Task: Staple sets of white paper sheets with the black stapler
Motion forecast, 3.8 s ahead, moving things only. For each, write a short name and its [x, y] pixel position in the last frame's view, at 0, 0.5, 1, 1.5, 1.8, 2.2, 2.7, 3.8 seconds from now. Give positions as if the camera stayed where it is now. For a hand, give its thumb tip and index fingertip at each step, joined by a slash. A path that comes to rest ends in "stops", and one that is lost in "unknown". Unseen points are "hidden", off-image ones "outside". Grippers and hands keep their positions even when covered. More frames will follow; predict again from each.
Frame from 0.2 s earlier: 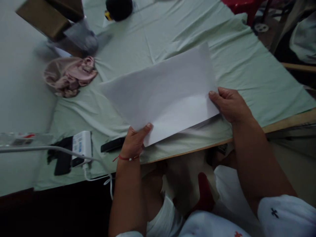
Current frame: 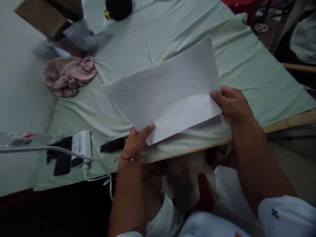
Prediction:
stack of white paper sheets: [169, 94] [180, 91] [182, 89] [185, 77] [187, 74] [186, 72] [179, 85] [175, 90]
left hand: [155, 123]/[151, 118] [151, 115]/[149, 126] [148, 115]/[146, 121] [147, 114]/[146, 122] [154, 119]/[146, 125] [152, 123]/[145, 129] [136, 115]/[141, 120] [140, 115]/[139, 122]
right hand: [207, 90]/[211, 95] [210, 87]/[214, 94] [212, 86]/[216, 94] [216, 83]/[218, 86] [218, 82]/[221, 84] [219, 82]/[222, 84] [210, 87]/[214, 91] [209, 88]/[213, 90]

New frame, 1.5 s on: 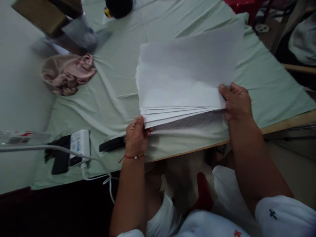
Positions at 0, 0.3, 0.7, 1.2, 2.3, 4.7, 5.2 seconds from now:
stack of white paper sheets: [185, 77] [187, 74] [186, 71] [180, 85] [176, 89] [174, 103] [173, 107]
left hand: [147, 113]/[146, 121] [154, 119]/[145, 124] [152, 122]/[145, 128] [136, 114]/[140, 119] [140, 115]/[139, 121] unknown
right hand: [217, 83]/[219, 86] [219, 82]/[221, 84] [219, 82]/[223, 84] [211, 87]/[214, 91] [209, 88]/[213, 90] [201, 106]/[208, 96] [200, 108]/[205, 101]

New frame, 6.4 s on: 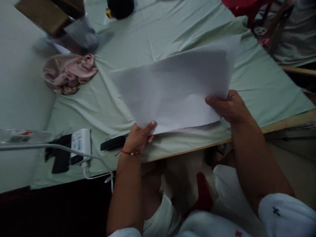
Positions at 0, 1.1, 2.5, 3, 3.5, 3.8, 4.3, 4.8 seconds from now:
stack of white paper sheets: [175, 91] [172, 90] [155, 102] [164, 91] [171, 93] [160, 105] [155, 108] [155, 104]
left hand: [159, 121]/[152, 121] [165, 130]/[154, 131] [139, 129]/[142, 135] [139, 128]/[139, 129] [100, 130]/[105, 133] [97, 133]/[99, 132] [101, 130]/[108, 125] [119, 128]/[118, 122]
right hand: [204, 99]/[210, 102] [208, 85]/[217, 102] [190, 102]/[198, 106] [190, 106]/[195, 103] [191, 105]/[200, 106] [185, 113]/[190, 114] [178, 115]/[181, 117] [175, 115]/[181, 116]

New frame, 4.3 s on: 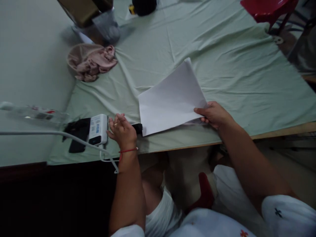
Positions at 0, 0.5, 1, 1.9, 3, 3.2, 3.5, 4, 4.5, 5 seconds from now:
stack of white paper sheets: [173, 101] [173, 97] [189, 84] [190, 89] [201, 77] [200, 78] [194, 86] [189, 89] [191, 74] [191, 90]
left hand: [120, 116]/[124, 113] [135, 117]/[134, 112] [135, 113]/[133, 108] [160, 107]/[159, 116] [164, 106]/[158, 118] [154, 103]/[157, 111] [148, 104]/[156, 110] [160, 109]/[158, 110] [158, 109]/[149, 107] [159, 114]/[154, 109]
right hand: [193, 111]/[197, 112] [190, 110]/[197, 111] [205, 96]/[208, 101] [218, 87]/[221, 91] [227, 84]/[229, 86] [224, 85]/[228, 88] [220, 88]/[223, 90] [218, 95]/[220, 93] [224, 93]/[230, 87] [217, 101]/[222, 96]

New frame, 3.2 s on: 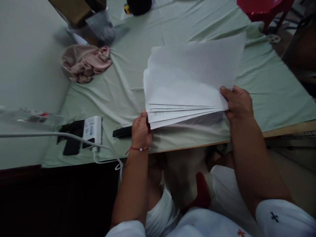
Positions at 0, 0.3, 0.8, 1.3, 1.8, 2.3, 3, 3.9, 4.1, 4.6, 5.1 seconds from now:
stack of white paper sheets: [192, 79] [186, 87] [182, 91] [182, 76] [183, 91] [186, 96] [190, 97] [185, 82] [179, 86] [168, 88] [170, 89]
left hand: [146, 104]/[150, 113] [140, 106]/[150, 111] [152, 111]/[151, 111] [150, 111]/[141, 109] [152, 115]/[147, 111] [154, 116]/[147, 116] [160, 118]/[154, 117] [170, 118]/[160, 115] [164, 118]/[157, 116] [160, 118]/[152, 115] [161, 120]/[155, 118]
right hand: [217, 86]/[221, 89] [212, 89]/[216, 91] [211, 96]/[214, 94] [216, 94]/[222, 88] [210, 102]/[214, 97] [208, 103]/[214, 94] [206, 104]/[212, 94] [210, 95]/[216, 99] [206, 103]/[211, 104] [207, 97]/[214, 103] [204, 101]/[207, 100]

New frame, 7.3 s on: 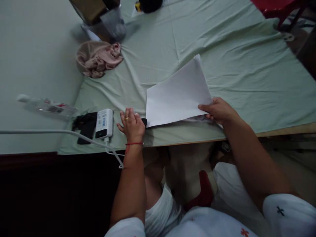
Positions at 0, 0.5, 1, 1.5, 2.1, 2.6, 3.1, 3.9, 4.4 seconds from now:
stack of white paper sheets: [179, 96] [178, 99] [201, 76] [192, 88] [203, 77] [205, 73] [200, 83] [201, 85] [204, 93]
left hand: [137, 115]/[134, 106] [137, 116]/[134, 109] [151, 105]/[148, 101] [167, 104]/[163, 111] [169, 104]/[162, 113] [170, 103]/[162, 114] [163, 100]/[164, 104] [172, 105]/[166, 101] [169, 110]/[165, 109]
right hand: [194, 108]/[204, 107] [199, 103]/[201, 107] [222, 84]/[228, 88] [223, 84]/[228, 90] [232, 78]/[236, 87] [235, 78]/[238, 84] [234, 80]/[235, 84] [232, 95]/[236, 89] [223, 100]/[229, 93]

